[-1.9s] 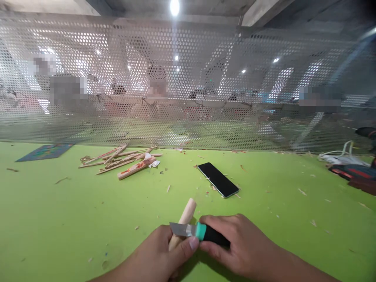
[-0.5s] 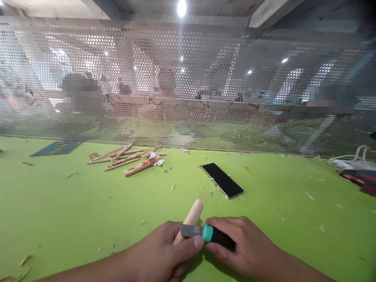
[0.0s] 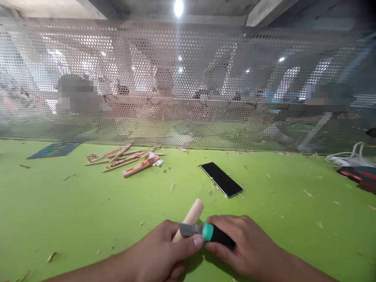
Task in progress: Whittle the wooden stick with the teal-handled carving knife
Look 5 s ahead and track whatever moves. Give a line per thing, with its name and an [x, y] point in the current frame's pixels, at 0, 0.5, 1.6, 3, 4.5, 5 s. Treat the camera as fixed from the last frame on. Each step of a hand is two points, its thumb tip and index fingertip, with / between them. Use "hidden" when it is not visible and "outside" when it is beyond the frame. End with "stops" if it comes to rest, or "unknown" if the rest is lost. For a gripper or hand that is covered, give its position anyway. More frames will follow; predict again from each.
pale wooden stick: [179, 237] [180, 232] [176, 248] [178, 243] [177, 239] [180, 233]
teal and black carving knife: [208, 232] [217, 201] [210, 210] [213, 209] [207, 228] [215, 213]
left hand: [209, 237]/[191, 252] [203, 232]/[185, 260] [192, 224]/[192, 231] [205, 248]/[191, 256] [205, 244]/[194, 245] [197, 242]/[190, 229]
right hand: [203, 248]/[211, 243] [217, 209]/[215, 210] [206, 219]/[216, 225] [209, 220]/[217, 225] [203, 243]/[214, 240] [212, 223]/[217, 227]

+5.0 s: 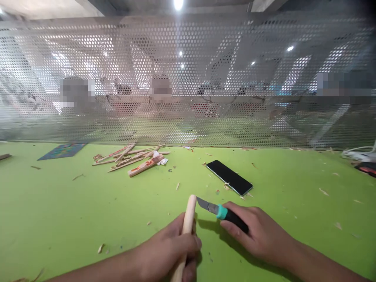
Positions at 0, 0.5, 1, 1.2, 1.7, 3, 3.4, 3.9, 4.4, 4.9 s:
pale wooden stick: [186, 233] [189, 236] [190, 236] [189, 236] [185, 237] [191, 245] [192, 243] [191, 249] [189, 244] [188, 247]
teal and black carving knife: [222, 212] [216, 223] [212, 245] [212, 244] [217, 216] [221, 211] [221, 227] [224, 200] [219, 238] [215, 246]
left hand: [204, 243]/[197, 229] [207, 229]/[205, 230] [218, 251]/[204, 240] [219, 249]/[206, 246] [210, 232]/[204, 244] [208, 248]/[203, 247] [211, 238]/[205, 245] [210, 251]/[201, 251] [211, 248]/[202, 259] [206, 269]/[201, 255]
right hand: [219, 223]/[224, 226] [214, 239]/[223, 237] [211, 261]/[219, 255] [211, 258]/[221, 255] [215, 219]/[221, 224] [218, 216]/[230, 228] [216, 240]/[231, 244] [221, 210]/[232, 220] [215, 250]/[229, 251] [213, 262]/[225, 253]

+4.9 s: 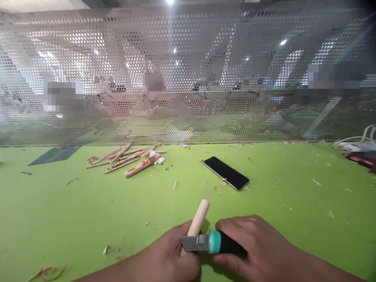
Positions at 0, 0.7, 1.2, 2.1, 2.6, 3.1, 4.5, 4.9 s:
teal and black carving knife: [214, 242] [232, 181] [220, 199] [218, 202] stops
left hand: [206, 266]/[201, 252] outside/[197, 259] [205, 270]/[201, 254] [208, 270]/[203, 256] [207, 271]/[202, 259] [210, 272]/[203, 262] [212, 268]/[201, 261] [210, 267]/[203, 260]
right hand: [213, 259]/[225, 248] [226, 191]/[227, 195] [216, 206]/[225, 212] [214, 209]/[224, 214] stops

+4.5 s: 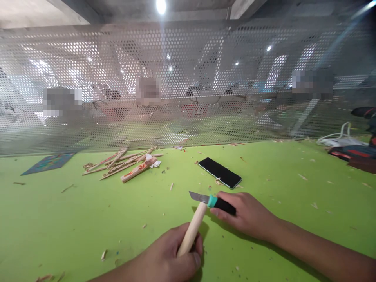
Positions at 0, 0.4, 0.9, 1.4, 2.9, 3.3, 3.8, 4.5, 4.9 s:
pale wooden stick: [186, 245] [186, 245] [186, 246] [186, 245] [183, 239] [190, 253] [188, 236] [190, 245] [190, 244]
teal and black carving knife: [212, 201] [212, 202] [212, 202] [212, 202] [212, 225] [219, 187] [216, 203] stops
left hand: [208, 264]/[198, 259] [207, 263]/[199, 257] [207, 264]/[198, 259] [206, 261]/[198, 258] [212, 243]/[199, 249] [219, 266]/[193, 272] [204, 241]/[198, 224] [214, 264]/[206, 251] [211, 256]/[204, 245]
right hand: [209, 209]/[221, 213] [210, 209]/[220, 213] [210, 210]/[222, 214] [209, 210]/[221, 213] [210, 240]/[218, 230] [216, 198]/[219, 199] [212, 212]/[220, 214] stops

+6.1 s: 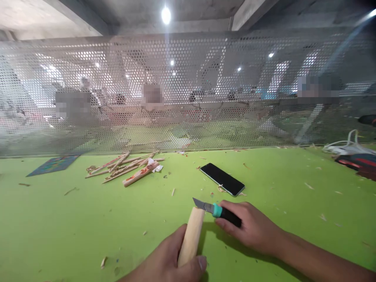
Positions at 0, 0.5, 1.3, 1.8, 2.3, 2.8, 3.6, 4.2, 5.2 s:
pale wooden stick: [189, 248] [188, 244] [181, 240] [185, 245] [181, 239] [180, 236] [178, 235] [180, 241] [181, 241]
teal and black carving knife: [217, 211] [215, 229] [212, 213] [215, 238] [210, 227] [215, 205] [209, 228] [211, 233] [213, 234]
left hand: [212, 257]/[203, 240] [214, 255]/[207, 240] [204, 243]/[198, 238] [213, 245]/[201, 254] [204, 228]/[194, 258] [200, 230]/[194, 240] [202, 227]/[196, 244] [206, 231]/[200, 244] [208, 237]/[198, 247]
right hand: [213, 223]/[224, 226] [210, 244]/[225, 240] [208, 224]/[222, 229] [214, 252]/[229, 245] [205, 242]/[221, 240] [211, 214]/[222, 220] [207, 234]/[221, 235] [209, 245]/[223, 242] [211, 249]/[225, 244]

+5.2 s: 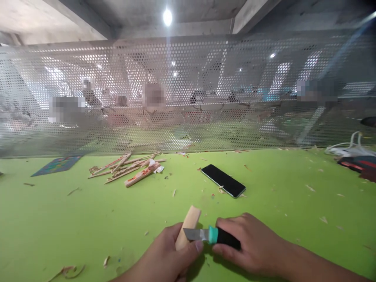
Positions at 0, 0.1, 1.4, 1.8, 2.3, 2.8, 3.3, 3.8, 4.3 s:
teal and black carving knife: [213, 235] [213, 235] [212, 218] [210, 222] [209, 232] [208, 233] [212, 216] [208, 240] [206, 237]
left hand: [209, 238]/[198, 248] [209, 237]/[198, 248] [204, 233]/[197, 234] [210, 240]/[200, 252] [209, 241]/[198, 241] [208, 240]/[198, 251] [212, 251]/[201, 237] [211, 248]/[200, 244] [213, 248]/[200, 248]
right hand: [211, 250]/[225, 246] [210, 250]/[225, 245] [208, 231]/[222, 232] [208, 230]/[221, 235] [205, 247]/[221, 246] [208, 235]/[221, 240] [209, 227]/[222, 232] [206, 255]/[220, 248] [204, 253]/[218, 247]

